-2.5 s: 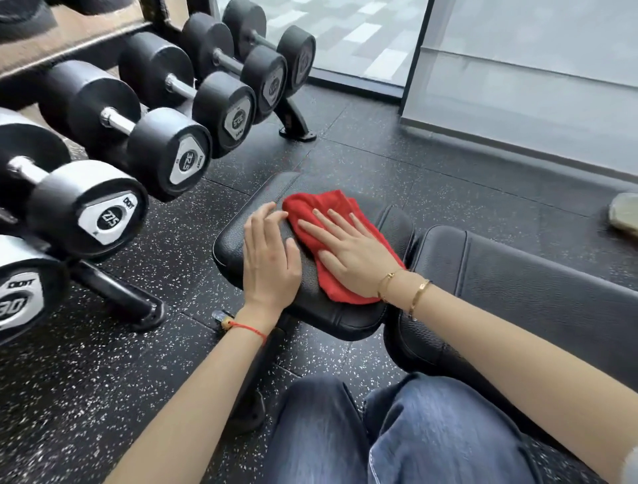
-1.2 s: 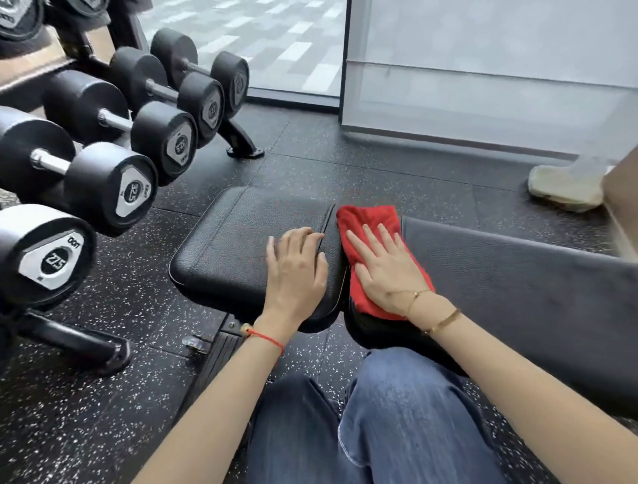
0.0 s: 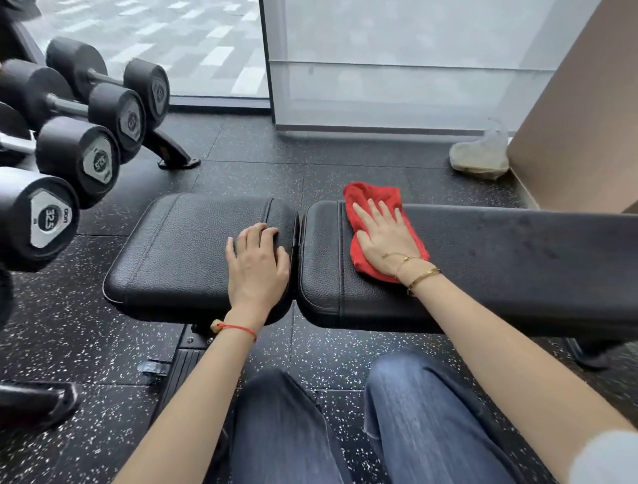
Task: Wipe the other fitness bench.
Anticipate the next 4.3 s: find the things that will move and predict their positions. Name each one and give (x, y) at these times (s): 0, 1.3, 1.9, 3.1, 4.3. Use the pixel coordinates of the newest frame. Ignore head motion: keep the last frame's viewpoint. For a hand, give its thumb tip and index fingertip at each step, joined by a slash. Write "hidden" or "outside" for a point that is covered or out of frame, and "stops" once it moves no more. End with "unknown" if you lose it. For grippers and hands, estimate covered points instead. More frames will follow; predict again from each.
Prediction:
red towel: (382, 231) (449, 272) (515, 280) (585, 273) outside
left hand: (280, 248)/(273, 232) (359, 251)/(349, 236) (437, 254)/(426, 235) (533, 263)/(519, 241) (544, 268)/(528, 250)
right hand: (361, 230)/(358, 201) (427, 273)/(418, 238) (494, 278)/(484, 244) (562, 270)/(555, 236) outside

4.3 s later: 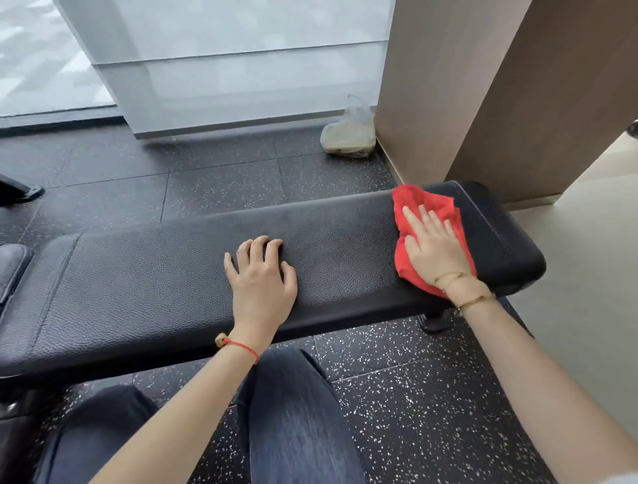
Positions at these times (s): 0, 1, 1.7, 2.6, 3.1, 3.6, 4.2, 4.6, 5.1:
red towel: (432, 239) (316, 239) (266, 256) (276, 268) (206, 285) (191, 287) (205, 289) (248, 257) (306, 247)
left hand: (282, 266)/(275, 247) (202, 277)/(198, 258) (197, 275)/(193, 254) (170, 280)/(170, 260) (107, 296)/(101, 273) (103, 296)/(99, 272) (102, 295)/(98, 272) (104, 296)/(99, 273) (109, 295)/(105, 271)
right hand: (411, 236)/(410, 206) (292, 240)/(285, 210) (240, 262)/(227, 229) (252, 269)/(241, 236) (185, 296)/(163, 264) (170, 296)/(145, 264) (184, 297)/(164, 263) (221, 259)/(215, 226) (282, 244)/(281, 214)

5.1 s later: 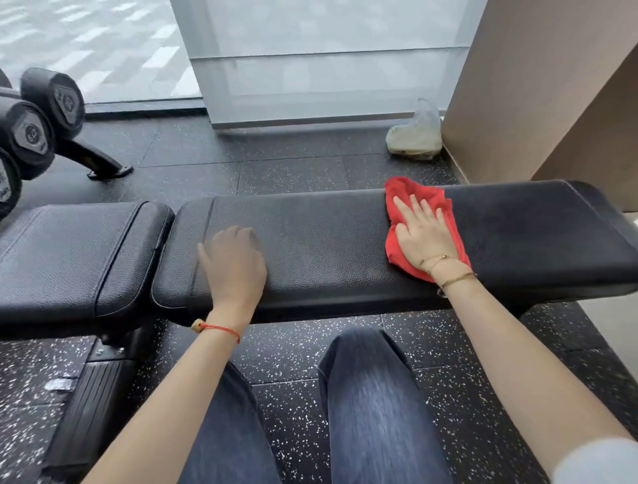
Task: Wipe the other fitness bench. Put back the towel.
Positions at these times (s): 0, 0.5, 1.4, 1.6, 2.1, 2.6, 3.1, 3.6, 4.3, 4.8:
red towel: (423, 229) (456, 255) (536, 236) (509, 215) (401, 250) (368, 219) (332, 247) (329, 247) (312, 256) (301, 193)
left hand: (252, 252)/(246, 232) (348, 247)/(341, 227) (346, 249)/(340, 231) (347, 249)/(340, 231) (342, 247)/(339, 234) (268, 249)/(262, 231) (268, 251)/(263, 234) (267, 253)/(269, 240) (263, 251)/(265, 235) (217, 209)/(221, 205)
right hand: (400, 224)/(398, 196) (437, 251)/(433, 219) (516, 230)/(520, 204) (487, 207)/(491, 186) (379, 252)/(366, 221) (343, 217)/(339, 191) (340, 229)/(353, 205) (328, 245)/(344, 230) (318, 237)/(326, 226) (306, 172)/(320, 157)

